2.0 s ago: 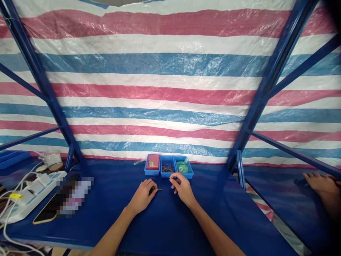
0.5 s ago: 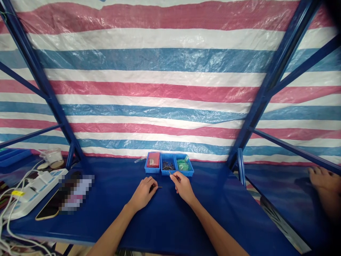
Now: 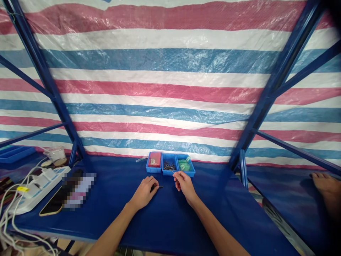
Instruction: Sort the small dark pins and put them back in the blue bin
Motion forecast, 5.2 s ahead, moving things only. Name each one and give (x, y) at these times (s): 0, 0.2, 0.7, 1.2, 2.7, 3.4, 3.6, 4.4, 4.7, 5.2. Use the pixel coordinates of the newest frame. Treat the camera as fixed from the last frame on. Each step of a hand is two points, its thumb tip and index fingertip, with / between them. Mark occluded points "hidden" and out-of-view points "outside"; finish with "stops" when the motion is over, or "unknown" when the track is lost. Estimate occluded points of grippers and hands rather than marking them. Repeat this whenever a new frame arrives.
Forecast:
small dark pin: (161, 186) (161, 186) (161, 186) (161, 186) (174, 177) (176, 172) (175, 173) (176, 171) (174, 175) (173, 173)
right hand: (175, 173)/(174, 178) (176, 173)/(175, 176) (177, 171)/(176, 174) (165, 188)/(164, 184) (177, 173)/(180, 178) (177, 171)/(177, 175) (177, 171)/(174, 174) (177, 171)/(177, 176) (175, 173)/(175, 175) (175, 173)/(173, 174)

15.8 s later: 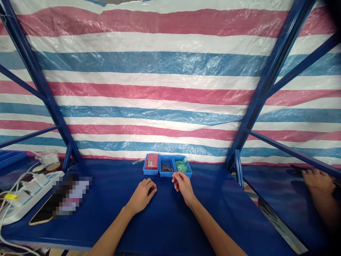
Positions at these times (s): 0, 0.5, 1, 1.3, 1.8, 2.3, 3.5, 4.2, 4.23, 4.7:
small dark pin: hidden hidden hidden (158, 190) (158, 191) (159, 191) (166, 179) (169, 177) stops
right hand: (174, 173)/(174, 178) (171, 175)/(170, 177) (166, 184)/(165, 185) (162, 193)/(161, 190) (160, 193)/(160, 193) (162, 190)/(162, 193) (169, 177)/(166, 178) (172, 174)/(170, 179) stops

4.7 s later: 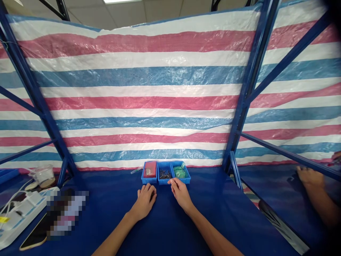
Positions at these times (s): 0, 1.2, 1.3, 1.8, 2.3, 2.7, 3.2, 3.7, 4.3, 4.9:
left hand: (156, 193)/(156, 196) (162, 197)/(162, 191) (163, 198)/(162, 191) (161, 195)/(161, 192) stops

